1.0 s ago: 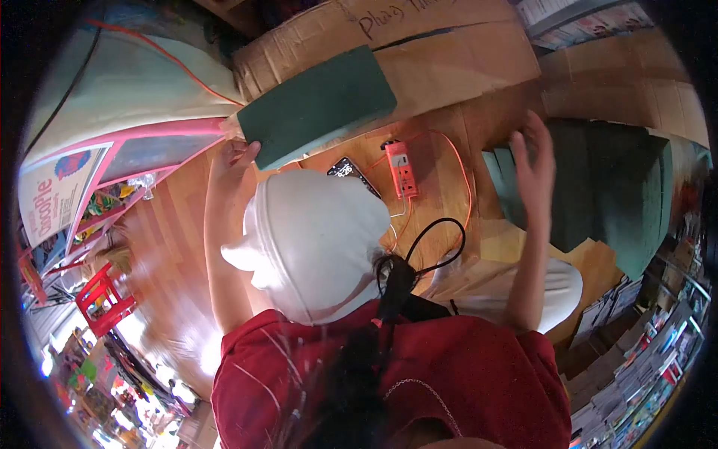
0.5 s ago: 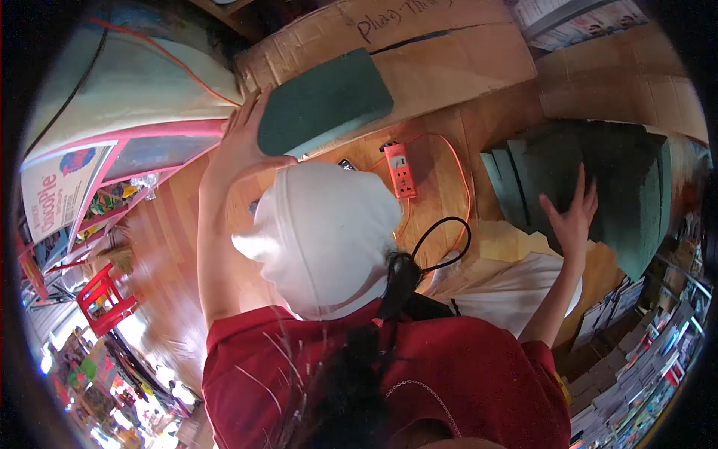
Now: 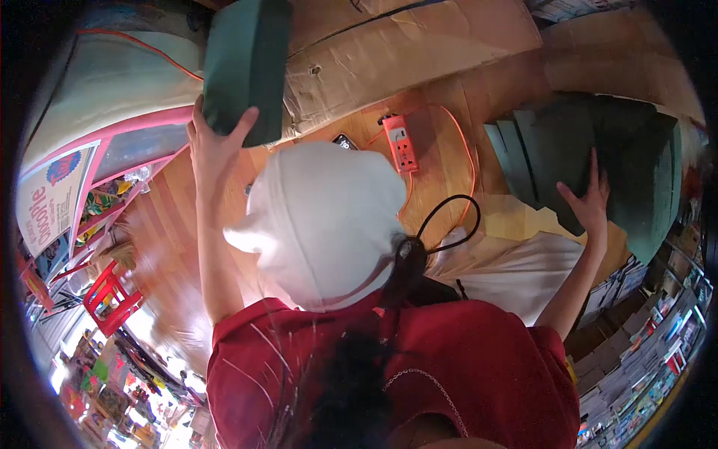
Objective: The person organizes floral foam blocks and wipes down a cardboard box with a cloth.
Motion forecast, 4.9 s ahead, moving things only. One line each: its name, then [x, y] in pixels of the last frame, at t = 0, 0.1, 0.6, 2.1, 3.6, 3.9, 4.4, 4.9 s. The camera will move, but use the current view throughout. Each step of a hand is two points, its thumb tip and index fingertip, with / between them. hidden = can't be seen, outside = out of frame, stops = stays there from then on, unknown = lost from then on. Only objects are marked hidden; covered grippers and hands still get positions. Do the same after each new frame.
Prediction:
green floral foam block: [247, 70] [249, 72] [271, 76] [252, 73] [265, 60] stops
green floral foam block: [564, 161] [563, 160] [567, 157] [335, 37] [326, 50] stops
small gray cloth: [245, 184] [245, 184] [245, 184] [245, 184] [272, 187] hidden hidden hidden
left hand: [256, 114]/[201, 95] [260, 107]/[202, 99] [278, 98]/[217, 89] [262, 76]/[209, 80] [284, 193]/[275, 179] [289, 187]/[282, 173] [340, 123]/[341, 110] [386, 135]/[388, 125]
right hand: [563, 183]/[595, 148] [563, 182]/[595, 148] [564, 181]/[597, 148] [328, 23]/outside [431, 157]/[432, 153] [449, 171]/[456, 170] [592, 319]/[595, 314] [434, 328]/[434, 327]

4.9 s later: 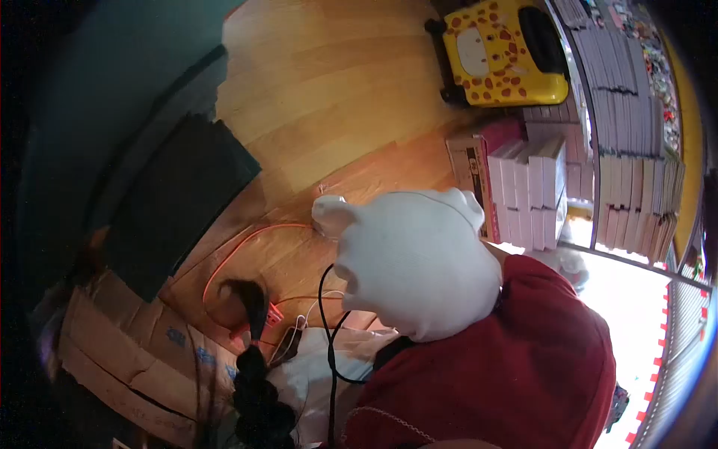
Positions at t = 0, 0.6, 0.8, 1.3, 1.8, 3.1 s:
small gray cloth: hidden hidden hidden [490, 448] hidden [542, 416]
left hand: [249, 323]/[240, 323] [328, 384]/[323, 389] [386, 412]/[382, 416] [493, 447]/outside outside [545, 411]/[541, 410]
right hand: [440, 238]/[438, 232] [454, 207]/[452, 200] [482, 203]/[477, 193] [679, 295]/[638, 289] [671, 248]/[650, 241] unknown

